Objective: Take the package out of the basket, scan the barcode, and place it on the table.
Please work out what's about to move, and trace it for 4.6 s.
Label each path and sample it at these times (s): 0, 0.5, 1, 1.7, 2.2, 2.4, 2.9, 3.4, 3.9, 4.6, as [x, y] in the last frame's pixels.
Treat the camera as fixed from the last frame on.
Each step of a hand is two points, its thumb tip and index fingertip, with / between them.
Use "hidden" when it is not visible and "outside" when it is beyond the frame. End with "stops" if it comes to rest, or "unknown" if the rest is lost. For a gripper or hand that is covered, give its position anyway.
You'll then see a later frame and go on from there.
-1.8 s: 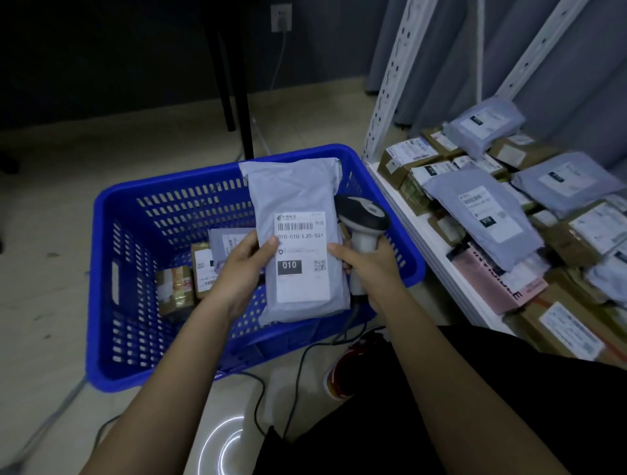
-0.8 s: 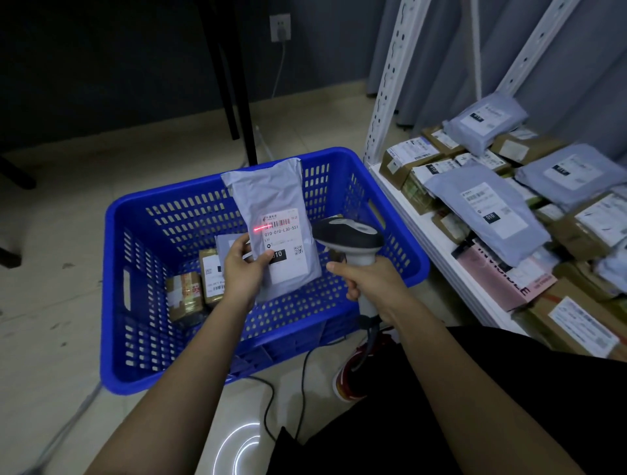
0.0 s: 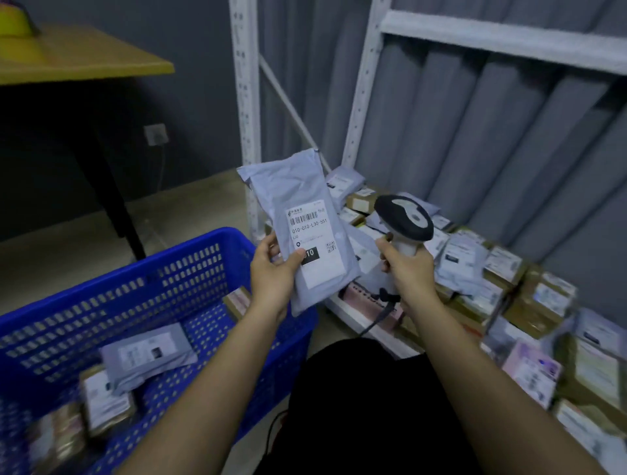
handheld barcode scanner: [404, 232] [452, 259] [431, 255] [296, 249] [260, 267] [261, 270] [270, 259] [284, 255] [286, 258] [306, 235]
long grey mailer labeled 010: [304, 227] [353, 246] [372, 231] stops
small brown box with red-printed tape: [238, 303] [238, 303] [238, 303] [238, 303] [238, 303] [238, 303] [239, 303] [242, 310] [243, 312] [252, 257]
left hand: [300, 252]/[283, 236] [356, 253]/[347, 247] [364, 246]/[344, 240] [222, 308]/[225, 301] [223, 324]/[227, 320] [246, 316]/[245, 311] [259, 326]/[250, 303] [251, 319]/[239, 322] [261, 326]/[236, 318] [250, 273]/[235, 265]
right hand: [379, 238]/[385, 247] [429, 261]/[433, 266] [411, 261]/[417, 261] [288, 264]/[296, 267] [252, 279]/[257, 283] [257, 279]/[261, 285] [265, 268]/[270, 272] [278, 263]/[283, 270] [279, 266]/[285, 273] [296, 243]/[297, 243]

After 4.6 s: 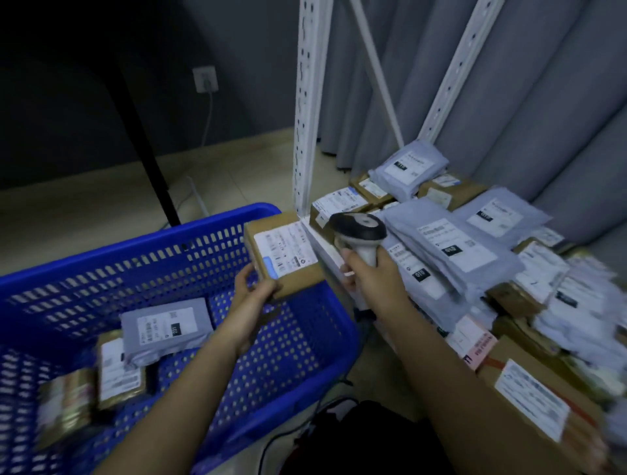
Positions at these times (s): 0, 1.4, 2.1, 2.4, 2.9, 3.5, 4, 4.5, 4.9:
handheld barcode scanner: [361, 241] [544, 300] [576, 334] [603, 316] outside outside outside [568, 324] [219, 339]
small brown box with red-printed tape: [283, 255] [420, 249] [405, 249] [418, 243] [575, 326] [564, 383] [577, 391] [586, 389] [586, 389]
left hand: [276, 279]/[260, 261] [409, 258]/[376, 224] [394, 258]/[363, 220] [403, 254]/[373, 230] [578, 348]/[554, 337] [609, 411]/[596, 371] [587, 426]/[582, 402] [365, 349]/[390, 341] [31, 423]/[57, 395]
right hand: [345, 250]/[347, 250] [514, 305]/[517, 301] [518, 333]/[547, 360] [547, 318]/[560, 332] outside outside outside [513, 351]/[532, 297] [177, 364]/[212, 321]

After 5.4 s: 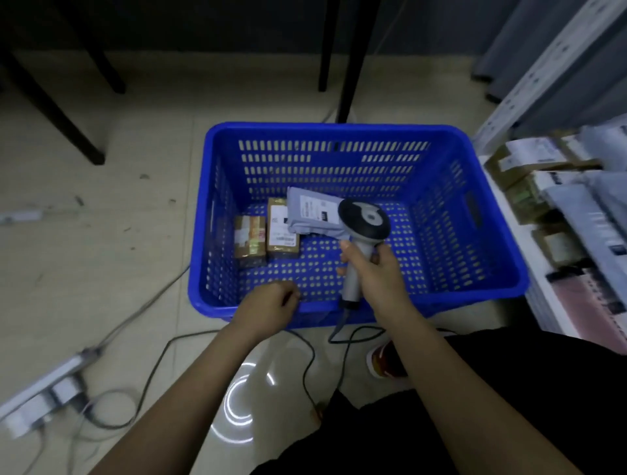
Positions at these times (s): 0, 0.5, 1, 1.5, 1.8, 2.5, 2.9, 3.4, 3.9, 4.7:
handheld barcode scanner: [362, 235] [342, 238] [347, 244] [350, 241] [364, 237] [404, 223] [425, 230] [417, 240] [423, 243] [415, 236]
brown box with yellow tape: [250, 239] [250, 239] [248, 237] [265, 253] [286, 237] [350, 236] [351, 231] [363, 244] [356, 251] [335, 224]
left hand: [296, 292]/[298, 296] [278, 260]/[274, 250] [267, 263]/[242, 243] [286, 266]/[243, 256] [283, 238]/[260, 242] [325, 242]/[334, 235] [319, 232]/[345, 237] [360, 255]/[337, 243] [330, 215]/[317, 228] [338, 236]/[286, 203]
right hand: [344, 242]/[352, 237] [330, 240]/[330, 247] [337, 246]/[336, 258] [341, 242]/[339, 253] [355, 234]/[349, 246] [376, 229]/[386, 224] [393, 235]/[408, 230] [380, 249]/[403, 240] [398, 246]/[412, 243] [398, 242]/[401, 237]

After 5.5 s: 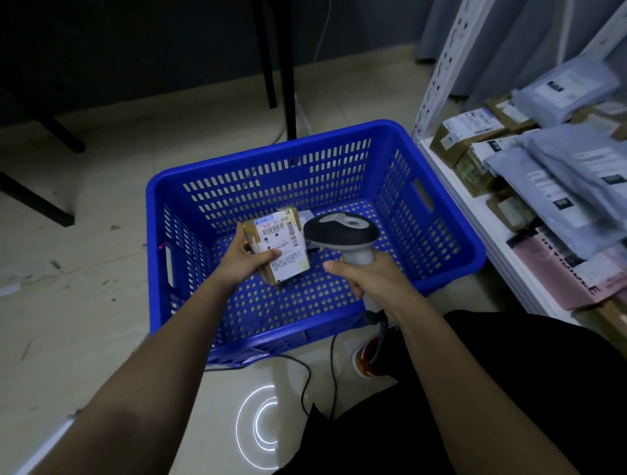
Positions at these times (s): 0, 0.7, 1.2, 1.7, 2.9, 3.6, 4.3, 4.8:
handheld barcode scanner: [348, 243] [564, 158] outside outside outside [579, 122] [350, 206] [352, 220]
brown box with yellow tape: [277, 245] [399, 179] outside outside outside stops
small grey mailer labeled 231: [306, 218] [306, 218] [306, 218] [306, 218] [306, 218] [306, 218] [306, 218] [293, 221]
left hand: [279, 255]/[264, 232] [402, 192]/[365, 165] outside outside outside [380, 199]/[385, 193] [283, 257]/[274, 256] [281, 244]/[271, 252]
right hand: [325, 263]/[343, 271] [528, 169]/[542, 169] outside outside outside [548, 145]/[546, 148] [341, 213]/[344, 224] [347, 227]/[347, 237]

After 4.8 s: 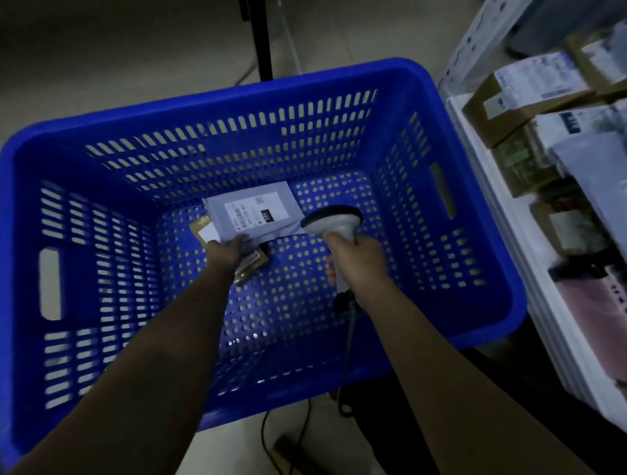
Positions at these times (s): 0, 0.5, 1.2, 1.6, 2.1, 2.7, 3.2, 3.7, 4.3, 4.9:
handheld barcode scanner: [336, 228] [342, 227] [469, 224] [486, 290] [477, 330] [420, 442] [468, 399] hidden outside outside
small grey mailer labeled 231: [254, 214] [279, 223] [280, 238] [310, 269] [290, 262] [243, 199] [246, 188] [606, 95] outside outside
left hand: [241, 237]/[229, 244] [251, 243]/[251, 243] [150, 161]/[167, 185] [120, 217]/[178, 242] [239, 367]/[211, 270] [197, 279]/[181, 236] [193, 284]/[172, 237] outside outside outside
right hand: [327, 237]/[325, 253] [331, 236]/[330, 250] [396, 241]/[433, 201] [383, 345]/[440, 275] [409, 363]/[449, 306] [343, 460]/outside [380, 421]/[414, 433] unknown

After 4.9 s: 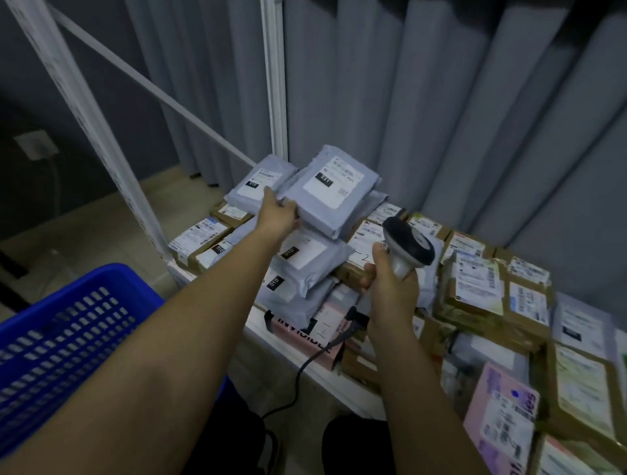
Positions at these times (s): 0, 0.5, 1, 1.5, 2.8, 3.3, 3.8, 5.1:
handheld barcode scanner: [406, 254] [304, 270] outside [40, 422] [115, 277] [380, 260] [383, 300] [332, 288]
small grey mailer labeled 231: [331, 188] [341, 200] stops
flat brown box labeled 010: outside outside outside outside outside [247, 327] [283, 341] [237, 278]
left hand: [291, 202]/[271, 188] [206, 278]/[211, 264] outside outside [54, 412]/outside [230, 392]/[217, 262] [253, 407]/[235, 285] [233, 293]/[205, 272]
right hand: [377, 244]/[381, 250] [282, 283]/[286, 286] outside/[6, 426] [26, 446]/[35, 455] [90, 298]/[111, 302] [336, 256]/[367, 258] [344, 298]/[349, 298] [297, 306]/[308, 313]

